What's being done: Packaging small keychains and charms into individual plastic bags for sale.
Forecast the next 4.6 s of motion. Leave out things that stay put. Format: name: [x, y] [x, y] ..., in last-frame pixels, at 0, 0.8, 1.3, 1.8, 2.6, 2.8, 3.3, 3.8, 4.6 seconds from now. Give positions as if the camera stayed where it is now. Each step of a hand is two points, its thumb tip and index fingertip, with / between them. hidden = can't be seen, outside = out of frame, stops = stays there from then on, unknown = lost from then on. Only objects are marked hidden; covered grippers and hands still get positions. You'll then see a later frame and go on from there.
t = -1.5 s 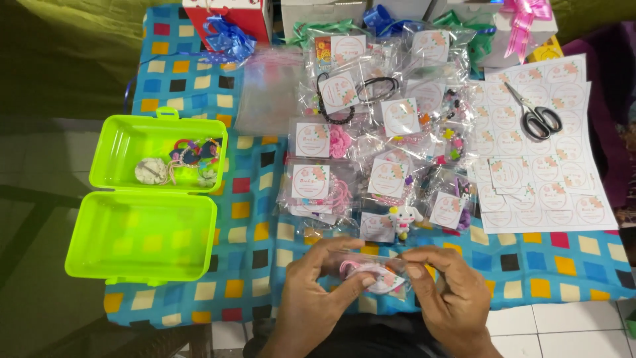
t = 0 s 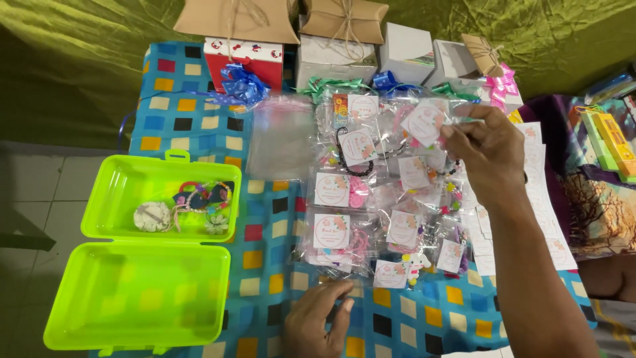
clear bag with pink charm and floral label: [423, 123] [402, 115] stops
empty clear plastic bag: [280, 137] [280, 137] [280, 137] [280, 137] [280, 137] [286, 134] [289, 144] [372, 287] [352, 313]
left hand: [349, 299]/[351, 284] [349, 284]/[354, 278] [348, 284]/[351, 274] [310, 226]/[318, 205] [276, 168]/[273, 166] [258, 175]/[271, 175] [283, 152]/[275, 159] [308, 256]/[303, 261] [343, 329]/[336, 280]

